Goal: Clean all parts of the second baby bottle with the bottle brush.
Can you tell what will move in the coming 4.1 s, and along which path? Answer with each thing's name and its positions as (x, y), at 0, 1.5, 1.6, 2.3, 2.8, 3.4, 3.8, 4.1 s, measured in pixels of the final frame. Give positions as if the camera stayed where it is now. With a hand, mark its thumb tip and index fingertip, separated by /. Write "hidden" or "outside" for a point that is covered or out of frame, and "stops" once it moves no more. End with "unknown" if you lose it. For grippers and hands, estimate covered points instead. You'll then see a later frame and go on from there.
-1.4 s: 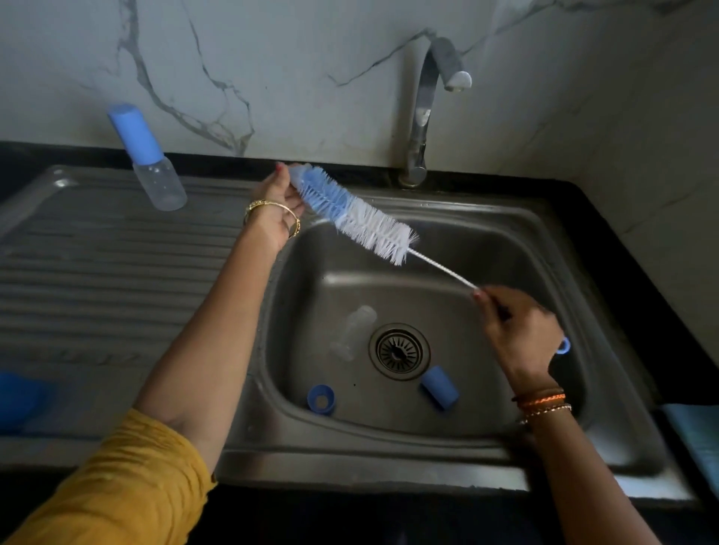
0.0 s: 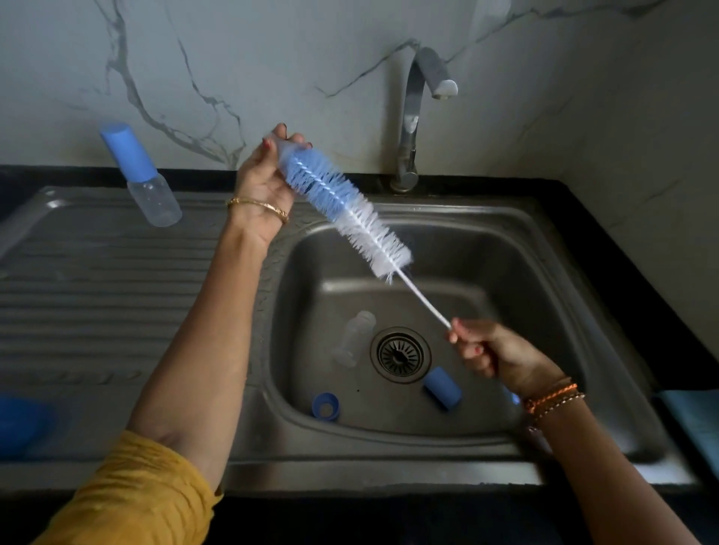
blue and white bottle brush: (393, 265) (393, 270) (391, 271) (414, 281) (436, 251) (424, 273) (435, 268) (433, 270)
clear bottle nipple: (276, 146) (283, 183) (281, 187) (276, 223) hidden hidden hidden (363, 387)
left hand: (295, 129)/(296, 130) (278, 150)/(283, 160) (274, 153)/(278, 161) (263, 197)/(271, 200) (402, 373)/(404, 372) (372, 386)/(378, 369) (438, 375)/(451, 340) (430, 385)/(453, 373)
right hand: (447, 321)/(448, 336) (459, 302)/(463, 329) (448, 313)/(461, 336) (469, 315)/(470, 343) (475, 295)/(474, 313) (474, 304)/(473, 315) (484, 298)/(487, 315) (483, 299)/(487, 317)

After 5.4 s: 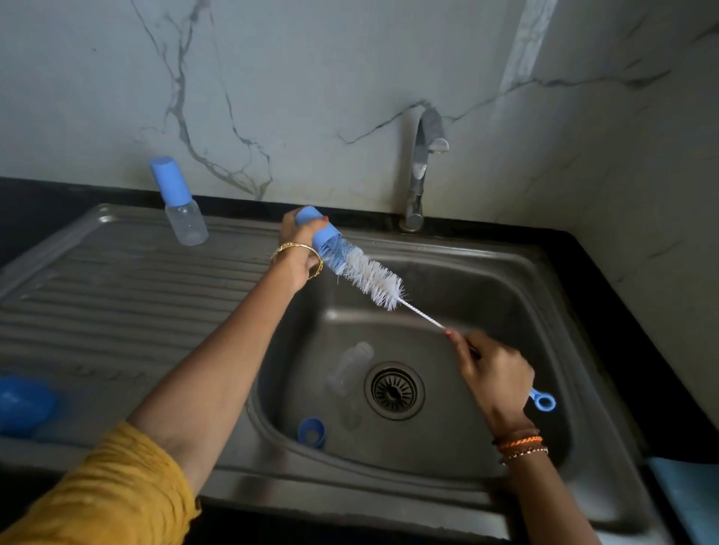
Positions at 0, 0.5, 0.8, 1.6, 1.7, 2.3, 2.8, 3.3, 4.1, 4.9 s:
blue and white bottle brush: (392, 296) (377, 305) (400, 291) (376, 306) (374, 312) (387, 299) (393, 299) (381, 303) (470, 278) (442, 299)
blue cylindrical bottle cap: (317, 227) (296, 227) (305, 237) (294, 239) (295, 242) (301, 244) (303, 248) (295, 247) (297, 224) (414, 374)
left hand: (328, 221)/(313, 214) (298, 219)/(304, 220) (313, 228)/(304, 227) (308, 230)/(297, 225) (300, 233)/(298, 228) (311, 233)/(305, 232) (308, 238)/(301, 236) (297, 235)/(298, 236) (292, 214)/(287, 211) (425, 366)/(408, 370)
right hand: (451, 331)/(465, 353) (418, 354)/(421, 370) (468, 340)/(465, 337) (426, 349)/(431, 369) (418, 359)/(427, 380) (436, 349)/(433, 364) (457, 338)/(464, 347) (425, 344)/(435, 367) (493, 332)/(501, 361) (477, 344)/(468, 355)

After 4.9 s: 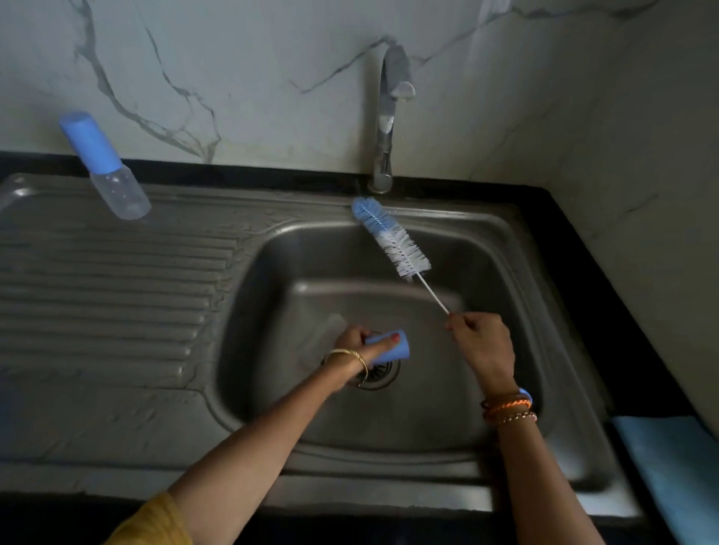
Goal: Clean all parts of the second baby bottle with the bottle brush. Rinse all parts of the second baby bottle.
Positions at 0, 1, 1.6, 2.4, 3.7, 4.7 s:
blue and white bottle brush: (415, 266) (503, 230) (561, 255) stops
blue cylindrical bottle cap: (388, 346) (374, 371) stops
plain clear baby bottle body: (324, 337) hidden (334, 326) (331, 328) (355, 242) (359, 245)
left hand: (398, 337)/(381, 343) (359, 333)/(346, 314) (355, 342)/(344, 319) (343, 341)/(323, 317) (373, 256)/(349, 226) (376, 259)/(352, 227)
right hand: (450, 313)/(441, 324) (527, 300)/(522, 293) (598, 316)/(588, 314) (489, 283)/(484, 269) (380, 165)/(377, 170) (386, 165)/(369, 183)

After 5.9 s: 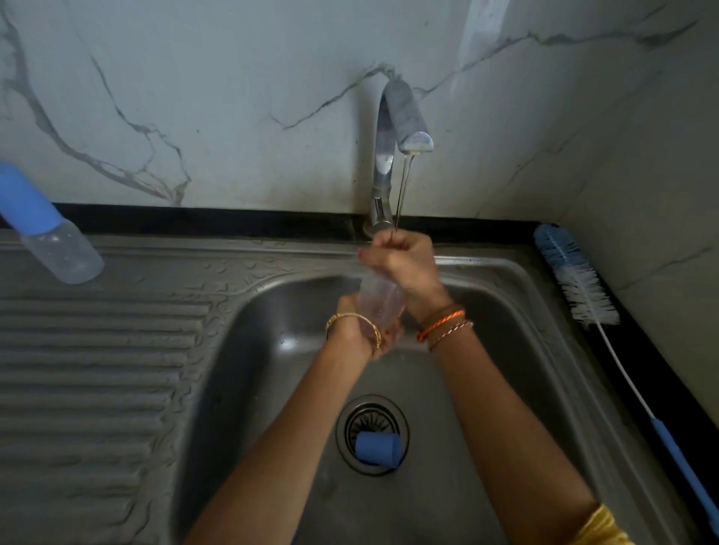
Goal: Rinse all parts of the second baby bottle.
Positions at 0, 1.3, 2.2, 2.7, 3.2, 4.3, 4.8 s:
plain clear baby bottle body: (380, 299) (372, 281) (374, 295) (377, 273) (389, 273) (365, 288) (376, 279)
left hand: (368, 292)/(391, 304) (326, 303)/(336, 307) (341, 314)/(343, 311) (332, 328)/(336, 324) (340, 316)/(352, 319) (360, 277)/(373, 298) (350, 257)/(374, 285)
right hand: (359, 256)/(371, 251) (356, 253)/(380, 243) (351, 273)/(381, 255) (358, 259)/(385, 242) (365, 265)/(392, 246) (341, 246)/(343, 248) (352, 276)/(372, 245)

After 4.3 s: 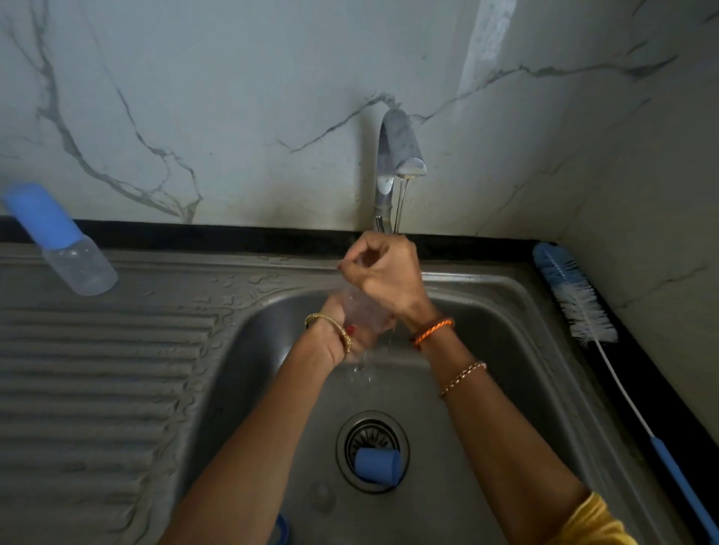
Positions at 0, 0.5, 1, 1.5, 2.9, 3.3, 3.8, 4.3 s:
plain clear baby bottle body: (365, 303) (376, 294) (393, 303) (374, 320) (368, 290) (380, 300) (381, 308) (375, 322)
left hand: (361, 293)/(372, 313) (351, 273)/(374, 301) (336, 322)/(355, 332) (336, 334)/(347, 340) (346, 292)/(369, 298) (347, 286)/(382, 317) (349, 309)/(369, 325) (387, 331)/(366, 293)
right hand: (342, 262)/(344, 264) (352, 292)/(372, 262) (362, 302)/(386, 276) (356, 317)/(378, 295) (355, 251)/(363, 246) (366, 287)/(371, 278) (363, 282)/(388, 266) (399, 307)/(386, 326)

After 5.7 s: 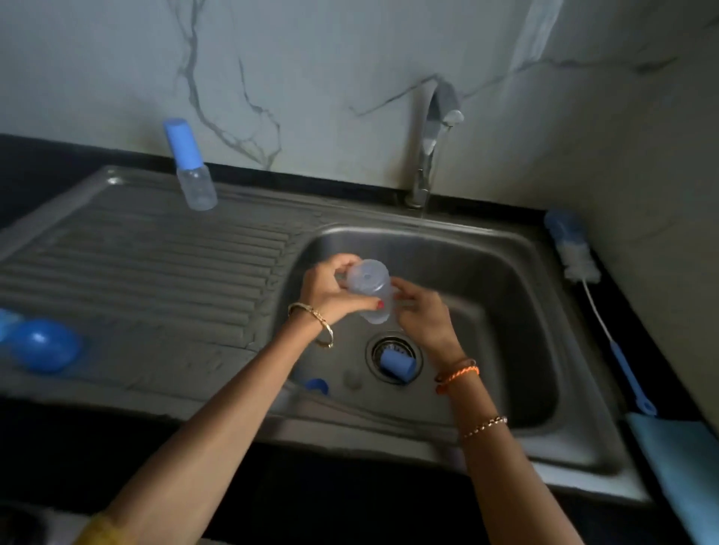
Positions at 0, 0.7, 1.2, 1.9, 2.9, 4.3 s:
plain clear baby bottle body: (370, 289) (121, 231) outside outside outside hidden
left hand: (381, 304)/(365, 264) (140, 196)/(140, 195) outside outside (39, 173)/(45, 153) (327, 377)/(332, 362)
right hand: (393, 309)/(380, 280) (170, 217)/(173, 233) outside/(7, 237) outside (72, 199)/(76, 189) (380, 336)/(381, 329)

